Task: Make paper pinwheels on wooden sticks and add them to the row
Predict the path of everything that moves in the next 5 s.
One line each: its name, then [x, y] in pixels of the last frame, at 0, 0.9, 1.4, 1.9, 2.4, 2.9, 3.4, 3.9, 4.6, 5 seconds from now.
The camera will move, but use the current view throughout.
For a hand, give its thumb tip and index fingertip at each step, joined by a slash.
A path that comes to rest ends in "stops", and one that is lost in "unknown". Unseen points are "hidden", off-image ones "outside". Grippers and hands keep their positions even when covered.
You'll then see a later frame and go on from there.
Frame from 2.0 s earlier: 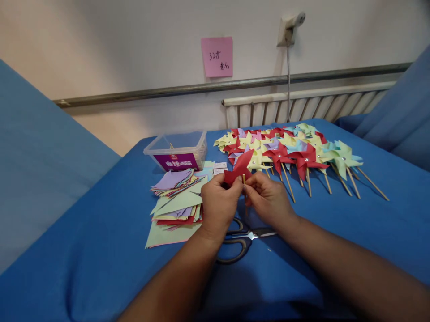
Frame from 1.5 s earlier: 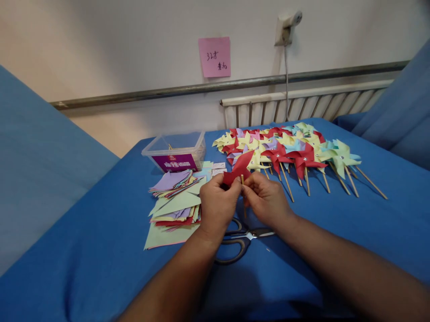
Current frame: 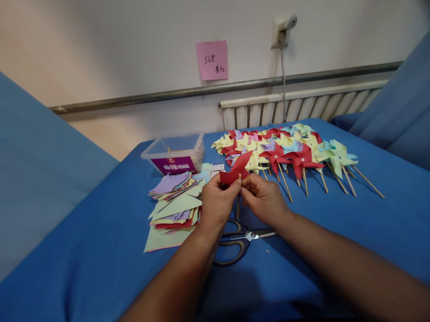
right hand: [238, 189]/[240, 192] [246, 176]/[250, 180] [244, 178]/[249, 181] [244, 181]/[248, 182] [244, 179]/[248, 182] [244, 180]/[250, 182] [242, 182]/[250, 185] [242, 184]/[249, 185] stops

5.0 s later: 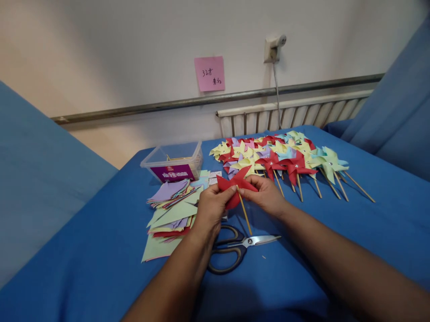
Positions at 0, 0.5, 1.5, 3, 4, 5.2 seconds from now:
red paper pinwheel on a wooden stick: [237, 187] [237, 188] [238, 189] [237, 189] [237, 188] [228, 182]
left hand: [240, 186]/[235, 187] [241, 188]/[236, 188] [241, 189]/[236, 189] [242, 189]/[236, 188] [241, 189]/[235, 188] [230, 182]/[226, 182]

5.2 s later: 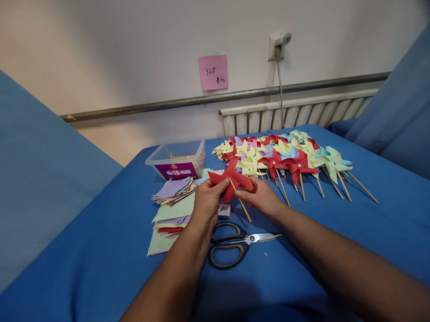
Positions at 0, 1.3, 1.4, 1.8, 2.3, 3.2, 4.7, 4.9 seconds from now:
right hand: [234, 192]/[240, 188] [237, 193]/[247, 198] [237, 193]/[247, 198] [237, 193]/[247, 197] [237, 192]/[247, 196] [237, 191]/[246, 196] [235, 190]/[235, 195] [234, 193]/[234, 197]

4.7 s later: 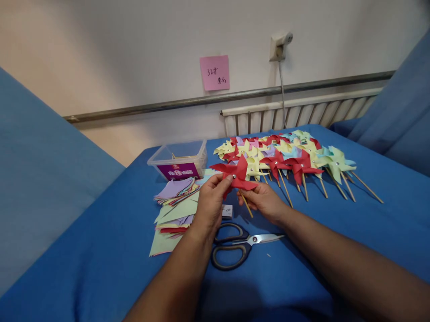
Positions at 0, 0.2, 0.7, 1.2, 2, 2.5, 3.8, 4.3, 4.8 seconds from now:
red paper pinwheel on a wooden stick: [234, 177] [235, 179] [242, 184] [246, 187] [244, 188] [244, 188] [235, 185] stops
left hand: [234, 177]/[232, 178] [235, 177]/[233, 179] [244, 184]/[242, 182] [247, 186]/[246, 185] [246, 186]/[240, 191] [248, 186]/[243, 189] [237, 184]/[234, 181] stops
right hand: [238, 190]/[237, 195] [237, 194]/[236, 197] [248, 182]/[250, 184] [252, 175]/[253, 179] [246, 184]/[239, 179] [244, 185]/[238, 182] [239, 192]/[242, 173] [242, 185]/[243, 186] [239, 189]/[243, 188]

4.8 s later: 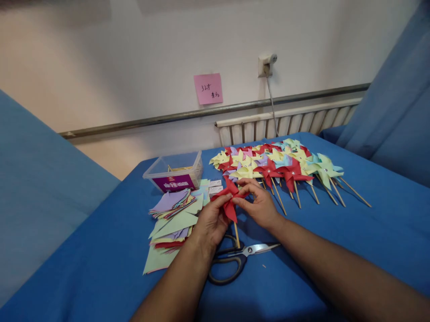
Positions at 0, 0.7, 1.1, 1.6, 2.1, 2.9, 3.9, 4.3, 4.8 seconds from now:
right hand: [234, 199]/[238, 198] [236, 197]/[238, 197] [236, 199]/[235, 197] [235, 200]/[236, 201] [235, 204]/[237, 201] [239, 194]/[243, 200] [234, 203]/[241, 194] [233, 205]/[239, 187] [236, 200]/[241, 190]

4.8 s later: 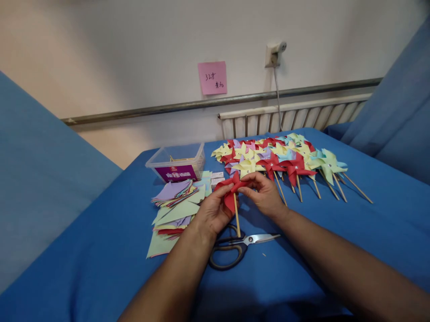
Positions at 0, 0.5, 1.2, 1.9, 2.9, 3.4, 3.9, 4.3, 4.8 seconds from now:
red paper pinwheel on a wooden stick: [233, 189] [234, 187] [242, 184] [241, 184] [225, 181] [226, 178] [225, 178] [226, 177] [274, 161]
left hand: [234, 186]/[234, 181] [237, 185]/[235, 180] [237, 184]/[241, 182] [238, 184]/[241, 183] [229, 179]/[226, 180] [230, 178]/[225, 177] [227, 177]/[224, 174] [229, 175]/[226, 172] [229, 178]/[229, 174]
right hand: [237, 191]/[242, 182] [251, 172]/[246, 180] [244, 183]/[242, 181] [244, 184]/[242, 180] [229, 203]/[236, 203] [227, 202]/[235, 201] [225, 200]/[235, 200] [226, 198]/[235, 198] [276, 178]/[279, 182]

